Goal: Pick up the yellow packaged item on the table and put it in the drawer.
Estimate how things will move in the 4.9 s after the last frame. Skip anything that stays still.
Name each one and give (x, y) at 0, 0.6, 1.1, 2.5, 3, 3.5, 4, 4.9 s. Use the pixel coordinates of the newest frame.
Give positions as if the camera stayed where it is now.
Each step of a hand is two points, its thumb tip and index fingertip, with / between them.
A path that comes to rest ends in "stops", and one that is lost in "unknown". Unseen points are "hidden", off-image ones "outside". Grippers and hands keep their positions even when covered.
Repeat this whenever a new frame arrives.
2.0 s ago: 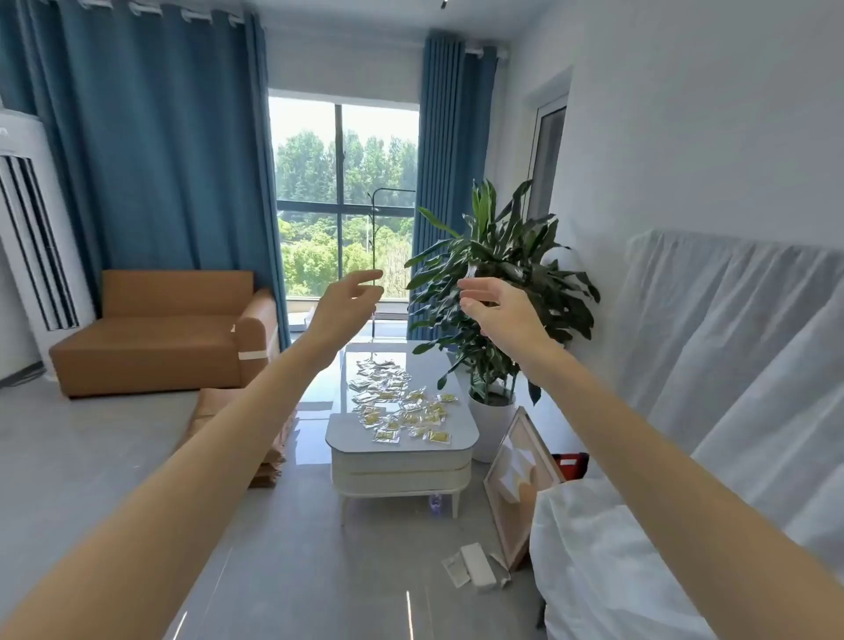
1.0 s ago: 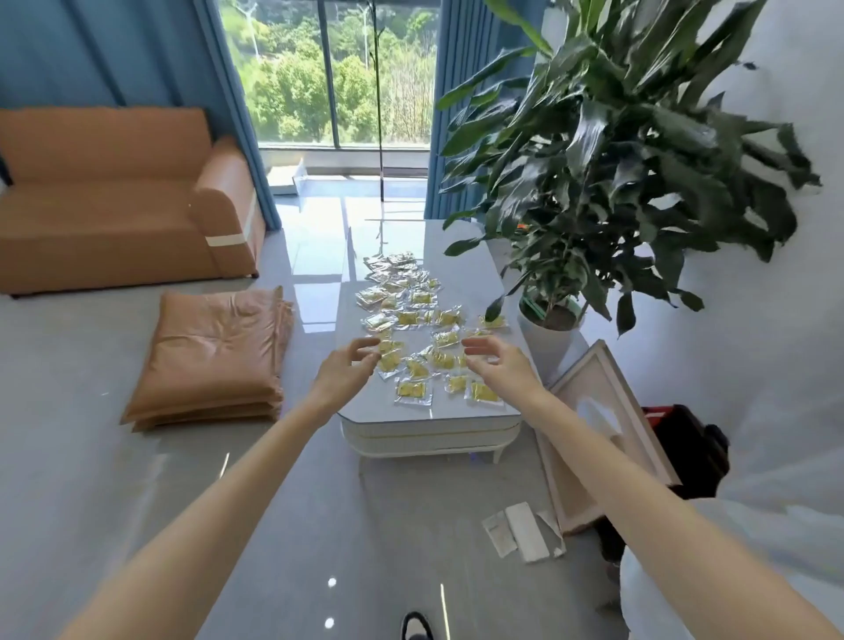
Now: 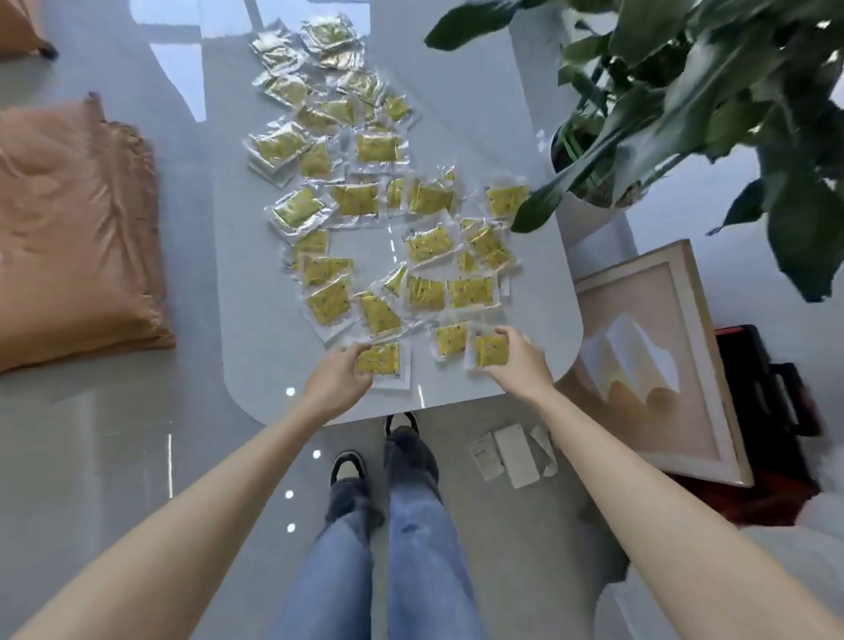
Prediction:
yellow packet in clear wrapper: (378, 359) (378, 359) (378, 359) (378, 375) (213, 347) outside outside (135, 103)
small bunch of yellow packets: (491, 350) (485, 351) (468, 345) (451, 347) (334, 315) outside outside (172, 141)
left hand: (369, 369)/(370, 338) (378, 377)/(378, 334) (375, 374)/(382, 329) (371, 375)/(362, 367) (218, 338)/(204, 336) outside outside (80, 94)/(105, 110)
right hand: (487, 365)/(494, 331) (486, 364)/(495, 322) (475, 350)/(476, 326) (430, 354)/(443, 334) (289, 318)/(319, 290) outside outside (152, 113)/(167, 120)

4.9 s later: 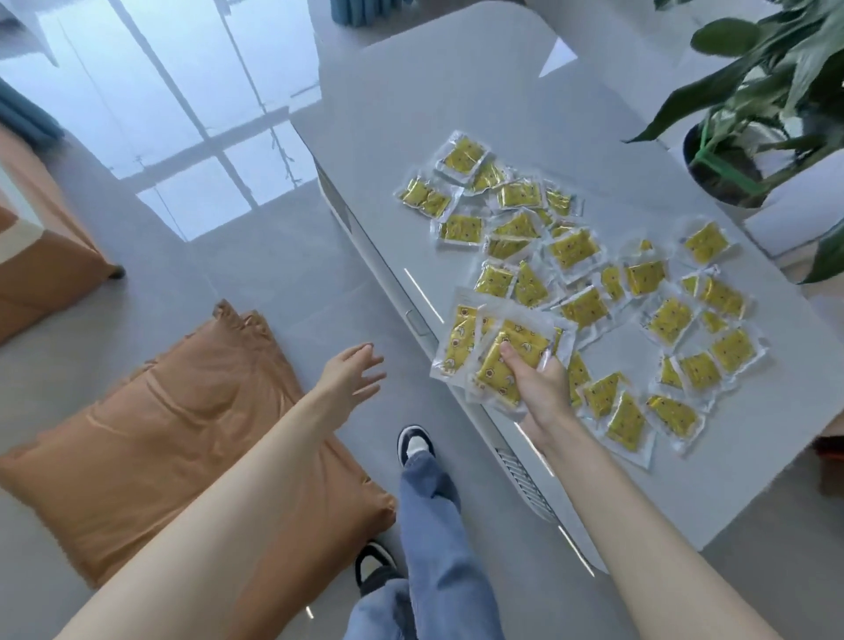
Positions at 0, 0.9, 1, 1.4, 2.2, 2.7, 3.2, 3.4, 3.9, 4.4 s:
yellow packet in clear wrapper: (460, 339) (445, 313) (441, 315) (413, 342) (403, 380) (427, 372) (428, 371) (427, 371) (440, 376) (443, 381)
small bunch of yellow packets: (510, 360) (481, 332) (478, 333) (452, 360) (435, 408) (454, 410) (451, 408) (455, 404) (466, 416) (466, 419)
white drawer with metal handle: (425, 330) (424, 336) (418, 337) (381, 335) (382, 354) stops
left hand: (371, 348)/(376, 346) (394, 321)/(415, 326) (385, 326)/(405, 331) (341, 354)/(357, 361) (407, 374)/(404, 362) (423, 364)/(424, 351) (407, 385)/(436, 360) (402, 393)/(434, 363) (421, 403)/(449, 369) (424, 408)/(452, 375)
right hand: (498, 345)/(503, 343) (471, 319)/(476, 317) (468, 321)/(474, 318) (440, 350)/(444, 346) (429, 398)/(426, 397) (446, 397)/(457, 413) (438, 427)/(453, 392) (433, 431)/(435, 392) (442, 430)/(452, 407) (447, 441)/(456, 409)

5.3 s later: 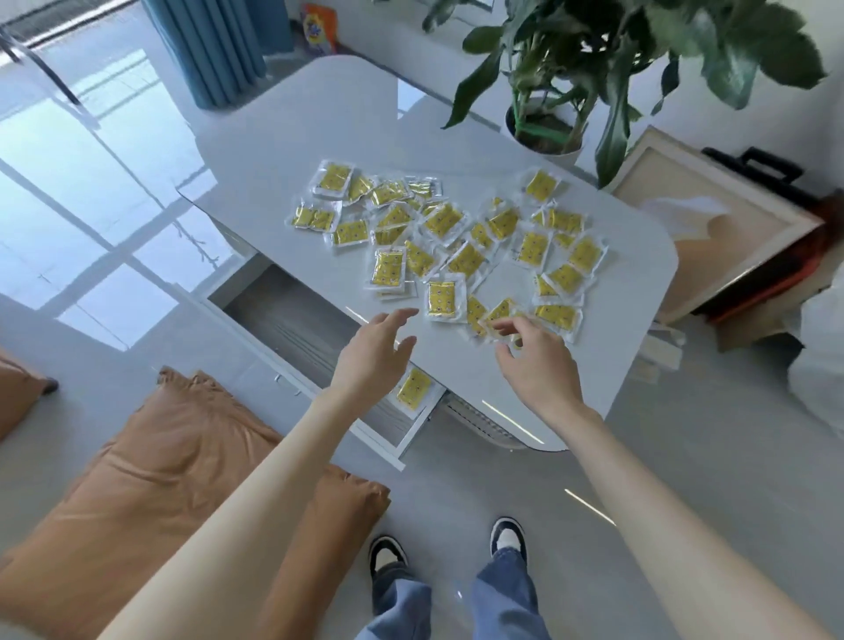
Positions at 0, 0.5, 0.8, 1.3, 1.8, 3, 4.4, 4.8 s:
yellow packet in clear wrapper: (557, 317) (557, 317) (557, 317) (557, 317) (557, 317) (551, 317) (592, 342) (583, 481)
small bunch of yellow packets: (564, 278) (564, 278) (564, 278) (564, 278) (564, 278) (562, 279) (615, 278) (624, 380)
left hand: (412, 332)/(417, 302) (587, 331)/(586, 308) (627, 338)/(616, 314) (569, 305)/(551, 292) (558, 297)/(535, 296) (554, 316)/(550, 330) (581, 352)/(563, 358) (561, 482)/(545, 482)
right hand: (507, 340)/(495, 324) (711, 347)/(687, 328) (766, 332)/(734, 315) (670, 273)/(646, 259) (606, 266)/(575, 255) (554, 284)/(572, 275) (610, 289)/(592, 280) (617, 395)/(589, 369)

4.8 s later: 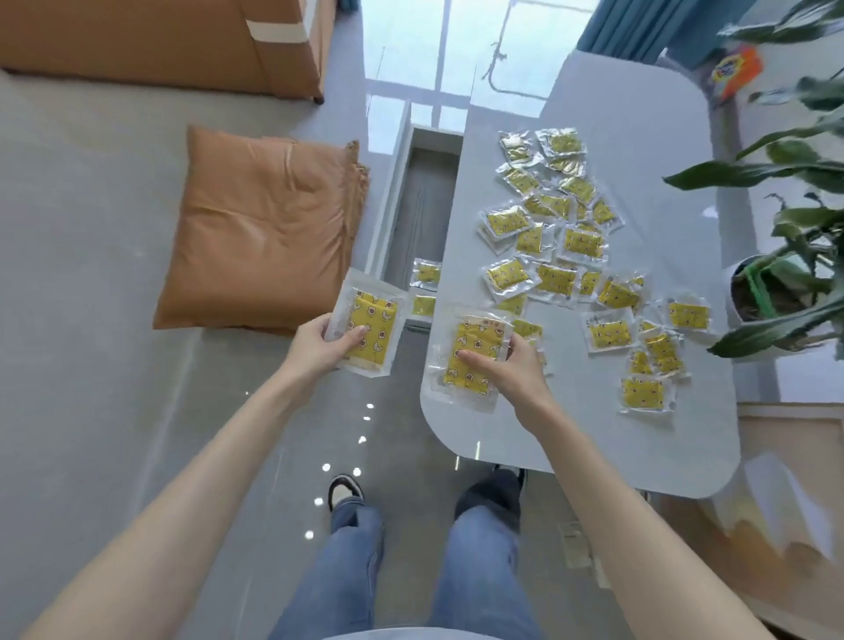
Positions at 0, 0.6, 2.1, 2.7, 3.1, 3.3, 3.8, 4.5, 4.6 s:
yellow packet in clear wrapper: (369, 326) (340, 255) (460, 286) (456, 288) (455, 287) (459, 295) stops
small bunch of yellow packets: (473, 354) (399, 277) (436, 281) (436, 273) (434, 273) (431, 286) stops
left hand: (367, 329)/(365, 325) (307, 213)/(306, 213) (431, 238)/(441, 231) (421, 251)/(434, 245) (418, 262)/(428, 255) (415, 262)/(425, 255) (411, 222)/(424, 221) (368, 149)/(393, 152) (377, 169)/(404, 172)
right hand: (458, 354)/(474, 336) (388, 272)/(403, 271) (433, 271)/(441, 292) (436, 272)/(438, 287) (426, 290)/(435, 289) (429, 289)/(438, 287) (415, 255)/(418, 250) (404, 259)/(409, 240) (415, 296)/(416, 275)

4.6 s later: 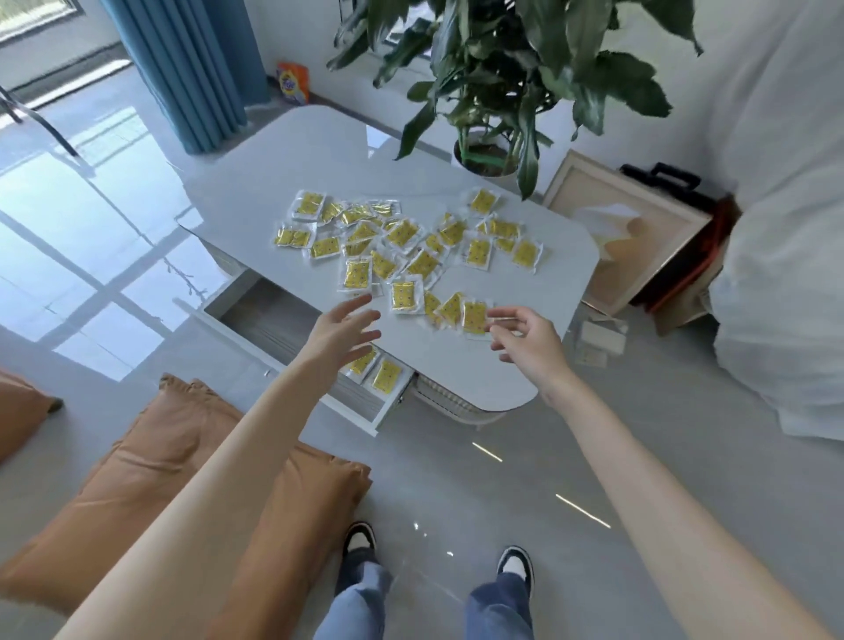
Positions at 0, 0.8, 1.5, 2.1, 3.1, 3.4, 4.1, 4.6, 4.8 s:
yellow packet in clear wrapper: (475, 318) (475, 318) (475, 318) (475, 318) (484, 310) (482, 302) (479, 293) (486, 303) (493, 342)
small bunch of yellow packets: (526, 252) (526, 252) (526, 252) (526, 252) (492, 252) (477, 257) (482, 253) (506, 252) (521, 272)
left hand: (376, 311)/(375, 298) (579, 296)/(560, 284) (514, 250)/(500, 248) (493, 296)/(469, 297) (490, 308)/(478, 317) (483, 298)/(481, 306) (476, 284)/(479, 295) (495, 284)/(482, 304) (500, 330)/(492, 338)
right hand: (495, 328)/(488, 317) (675, 296)/(659, 282) (574, 230)/(560, 222) (534, 255)/(510, 243) (493, 254)/(494, 252) (478, 251)/(467, 254) (485, 254)/(484, 244) (504, 260)/(494, 256) (519, 277)/(509, 276)

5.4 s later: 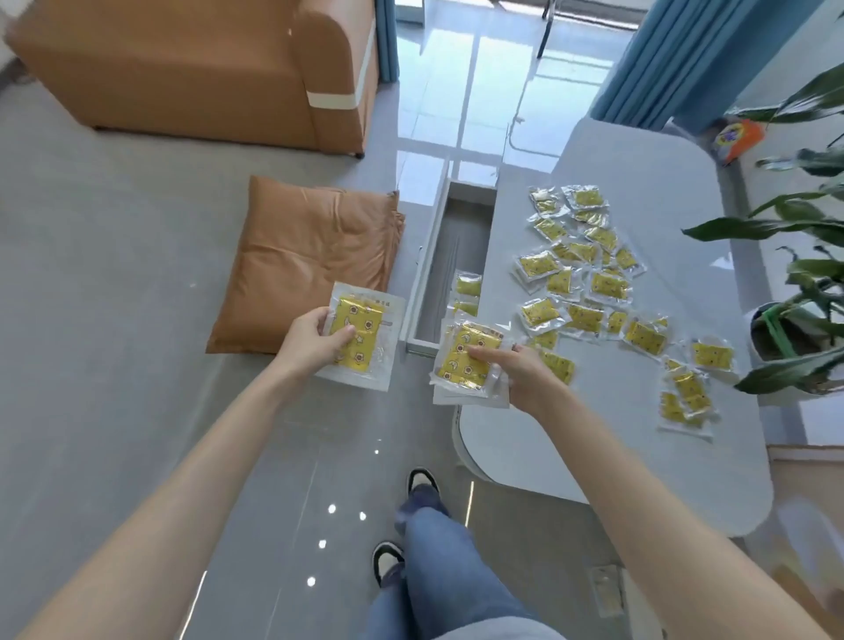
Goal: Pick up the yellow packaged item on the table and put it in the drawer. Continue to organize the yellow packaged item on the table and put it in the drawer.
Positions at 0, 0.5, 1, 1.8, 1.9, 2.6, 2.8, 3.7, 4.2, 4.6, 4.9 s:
yellow packet in clear wrapper: (357, 334) (380, 213) (429, 139) (495, 163) (506, 166) (524, 211) (516, 222) (527, 240) (525, 235) (481, 232) (472, 236)
small bunch of yellow packets: (471, 358) (467, 246) (501, 210) (533, 227) (535, 229) (529, 249) (511, 259) (521, 265) (513, 256) (465, 242) (456, 251)
left hand: (355, 328)/(355, 320) (379, 198)/(380, 193) (430, 121)/(428, 121) (499, 150)/(496, 151) (509, 153)/(507, 155) (528, 197)/(529, 199) (515, 210)/(519, 212) (528, 232)/(531, 235) (523, 227)/(529, 228) (477, 222)/(487, 226) (468, 228)/(476, 232)
right hand: (466, 354)/(467, 347) (464, 255)/(471, 255) (496, 217)/(503, 223) (525, 235)/(532, 245) (527, 234)/(532, 251) (530, 251)/(532, 274) (514, 262)/(518, 283) (530, 270)/(534, 279) (519, 255)/(529, 266) (472, 242)/(484, 250) (463, 256)/(469, 256)

